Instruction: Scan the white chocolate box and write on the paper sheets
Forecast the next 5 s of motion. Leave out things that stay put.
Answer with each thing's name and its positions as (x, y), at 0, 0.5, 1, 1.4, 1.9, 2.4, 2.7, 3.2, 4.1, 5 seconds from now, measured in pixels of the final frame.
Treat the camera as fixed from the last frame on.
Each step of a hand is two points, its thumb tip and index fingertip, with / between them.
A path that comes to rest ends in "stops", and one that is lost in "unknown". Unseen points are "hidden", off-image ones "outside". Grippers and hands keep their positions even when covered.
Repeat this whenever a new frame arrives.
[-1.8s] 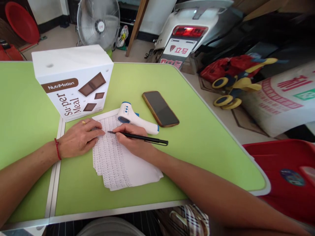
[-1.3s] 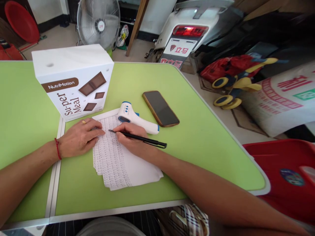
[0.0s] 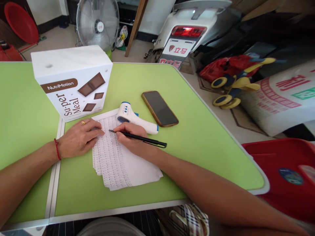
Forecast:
right hand: (118, 133)/(113, 134) (119, 132)/(114, 132) (120, 134)/(116, 135) (117, 136)/(115, 137) (116, 137)/(113, 138) (117, 136)/(115, 137) (117, 137)/(115, 139) (117, 137)/(116, 138) (118, 135)/(118, 137) (120, 136)/(120, 138)

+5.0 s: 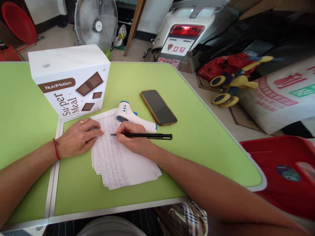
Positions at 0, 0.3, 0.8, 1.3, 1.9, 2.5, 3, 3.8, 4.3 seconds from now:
white chocolate box: (71, 81) (71, 81) (71, 81) (71, 82) (72, 83) (83, 91) (91, 98) stops
black pen: (142, 136) (142, 136) (142, 142) (142, 142) (124, 154) (136, 173) stops
white and blue thermometer scanner: (134, 118) (134, 118) (134, 118) (134, 118) (134, 118) (132, 109) (115, 136) stops
left hand: (97, 136)/(103, 134) (97, 136)/(103, 134) (96, 135)/(104, 132) (80, 107)/(60, 83) (81, 109)/(60, 96) unknown
right hand: (119, 135)/(119, 137) (119, 136)/(120, 138) (119, 138)/(119, 140) (119, 138)/(118, 139) (115, 139)/(109, 140) (129, 120)/(132, 109) (108, 158)/(111, 151) (106, 156)/(110, 150) (106, 157)/(111, 150)

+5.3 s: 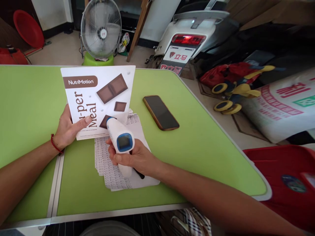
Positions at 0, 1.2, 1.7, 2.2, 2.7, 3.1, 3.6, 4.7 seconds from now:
white chocolate box: (98, 101) (76, 84) stops
black pen: (140, 174) (140, 174) (130, 149) (148, 140) (139, 142) (139, 143) (141, 143) (143, 143)
white and blue thermometer scanner: (121, 140) (133, 119) (138, 121) stops
left hand: (92, 118)/(84, 104) (74, 106)/(59, 90) (100, 143)/(110, 136) (100, 145)/(106, 139) stops
right hand: (111, 159)/(114, 151) (132, 127)/(130, 116) (123, 134)/(113, 133) (123, 128)/(120, 133) (117, 138)/(115, 138) (117, 140)/(115, 140) (119, 139)/(116, 140) (120, 139)/(118, 140)

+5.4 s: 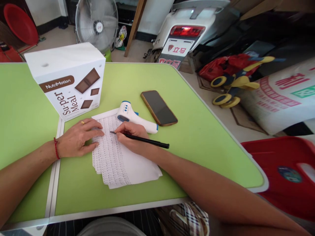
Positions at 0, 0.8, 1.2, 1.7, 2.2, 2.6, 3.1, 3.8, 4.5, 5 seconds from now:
black pen: (140, 139) (140, 141) (140, 140) (141, 140) (141, 139) (143, 139) (142, 140) (143, 139) (144, 149) (137, 161)
left hand: (98, 142)/(104, 136) (98, 142)/(105, 136) (98, 142)/(105, 135) (98, 142)/(105, 136) (98, 142)/(105, 136) (98, 142)/(105, 136) (98, 142)/(104, 136) (98, 142)/(105, 135) (97, 143)/(102, 135) (96, 144)/(96, 126)
right hand: (118, 135)/(116, 136) (117, 136)/(117, 137) (117, 135)/(117, 136) (117, 135)/(117, 137) (118, 134)/(118, 135) (118, 135)/(119, 136) (119, 134)/(119, 136) (120, 134)/(120, 135) (117, 136)/(117, 137) (112, 136)/(108, 136)

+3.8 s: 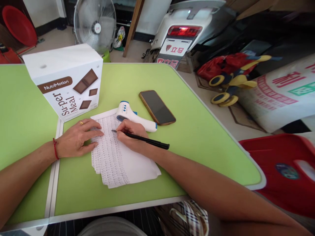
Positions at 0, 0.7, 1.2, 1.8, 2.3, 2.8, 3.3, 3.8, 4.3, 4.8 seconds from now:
white chocolate box: (67, 81) (67, 81) (67, 81) (67, 81) (67, 81) (64, 83) (89, 91) stops
black pen: (141, 138) (142, 148) (136, 160) (134, 162) (133, 179) (122, 167) stops
white and blue thermometer scanner: (134, 117) (134, 117) (134, 117) (134, 117) (134, 117) (122, 122) (117, 129) (111, 128) stops
left hand: (97, 142)/(104, 136) (96, 143)/(101, 135) (96, 144)/(95, 126) (94, 145)/(91, 124) (92, 158)/(90, 133) (73, 113)/(56, 96) (86, 111)/(79, 104) (87, 114)/(85, 109) (87, 114)/(84, 104) (87, 113)/(83, 105)
right hand: (119, 134)/(119, 134) (116, 136)/(116, 137) (112, 136)/(108, 136) (108, 137)/(102, 136) (111, 139)/(106, 141) (130, 131)/(125, 120) (111, 144)/(112, 139) (105, 143)/(107, 143) stops

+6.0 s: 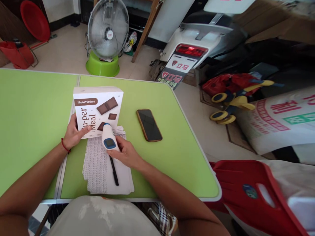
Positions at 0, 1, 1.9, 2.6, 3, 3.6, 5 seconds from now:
white chocolate box: (97, 111) (89, 104) (65, 91) (73, 101) (74, 98) stops
black pen: (114, 168) (114, 168) (116, 154) (114, 158) (116, 156) (138, 152) (128, 155)
white and blue thermometer scanner: (110, 139) (126, 129) (133, 133) stops
left hand: (91, 126)/(84, 114) (87, 124)/(72, 107) (66, 116)/(62, 106) (75, 120)/(50, 98) unknown
right hand: (107, 152)/(108, 146) (122, 142)/(123, 137) (115, 146)/(109, 143) (115, 148)/(110, 147) (116, 148)/(112, 147) (127, 141)/(119, 141) (116, 151)/(113, 149)

